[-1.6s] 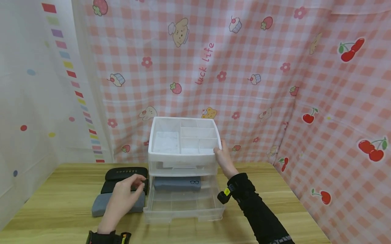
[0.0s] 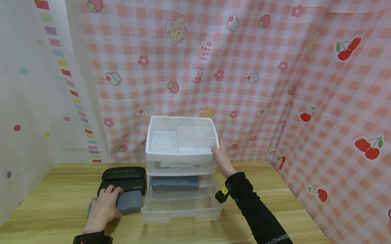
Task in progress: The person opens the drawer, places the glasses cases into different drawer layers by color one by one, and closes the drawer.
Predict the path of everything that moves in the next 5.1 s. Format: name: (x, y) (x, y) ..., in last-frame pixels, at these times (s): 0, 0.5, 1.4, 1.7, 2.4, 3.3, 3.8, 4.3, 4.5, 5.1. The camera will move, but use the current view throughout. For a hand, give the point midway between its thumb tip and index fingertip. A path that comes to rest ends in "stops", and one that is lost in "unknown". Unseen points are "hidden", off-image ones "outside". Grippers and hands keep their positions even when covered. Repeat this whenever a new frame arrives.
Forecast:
gray fabric glasses case: (115, 203) (111, 203) (109, 181) (118, 178) (159, 182) (178, 192) (176, 196) (174, 198) stops
left hand: (126, 200) (123, 200) (118, 180) (127, 177) (163, 180) (184, 190) (184, 194) (183, 195) (182, 195) (190, 201)

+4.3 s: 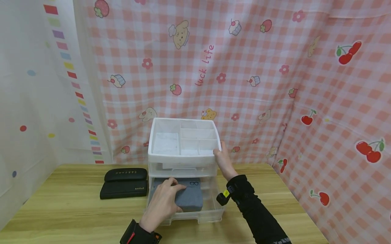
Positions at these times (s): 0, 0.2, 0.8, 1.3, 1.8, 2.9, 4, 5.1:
clear plastic drawer: (184, 205) (184, 205) (184, 205) (184, 205) (184, 205) (183, 198) (182, 186) (181, 182)
left hand: (185, 196) (184, 196) (192, 202) (203, 231) (193, 215) (190, 199) (188, 181) (179, 186)

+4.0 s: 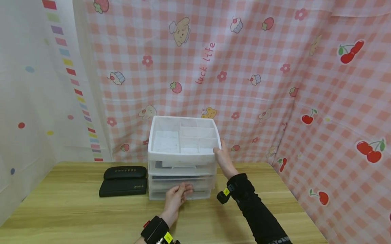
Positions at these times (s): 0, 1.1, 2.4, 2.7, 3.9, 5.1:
clear plastic drawer: (181, 195) (180, 194) (181, 202) (182, 206) (183, 214) (183, 214)
left hand: (187, 180) (179, 185) (180, 202) (182, 207) (195, 227) (140, 180)

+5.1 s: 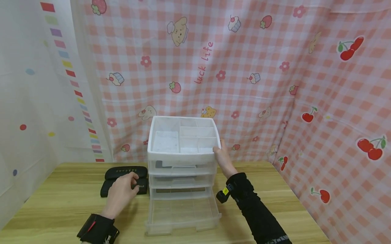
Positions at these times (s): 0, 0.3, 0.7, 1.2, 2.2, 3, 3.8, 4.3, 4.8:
black rectangular glasses case: (124, 188) (124, 187) (124, 187) (124, 190) (124, 196) (167, 200) (179, 204) (177, 203) (175, 196)
left hand: (140, 180) (139, 182) (138, 185) (136, 188) (138, 194) (176, 199) (185, 203) (182, 199) (180, 193)

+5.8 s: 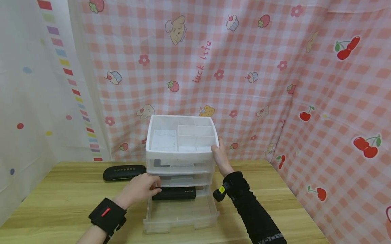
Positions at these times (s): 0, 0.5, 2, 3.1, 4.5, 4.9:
black oval glasses case with gold lettering: (125, 173) (124, 173) (125, 176) (124, 189) (176, 198) (177, 209)
left hand: (161, 187) (140, 176) (136, 173) (135, 183) (183, 198) (184, 206)

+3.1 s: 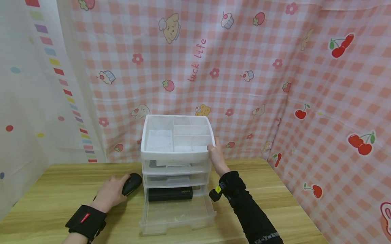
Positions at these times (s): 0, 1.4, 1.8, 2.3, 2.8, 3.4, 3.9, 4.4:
black oval glasses case with gold lettering: (119, 190) (172, 199) (173, 210) stops
left hand: (131, 184) (179, 199) (181, 207) (180, 207) (184, 207) (195, 234) (190, 220) (186, 213)

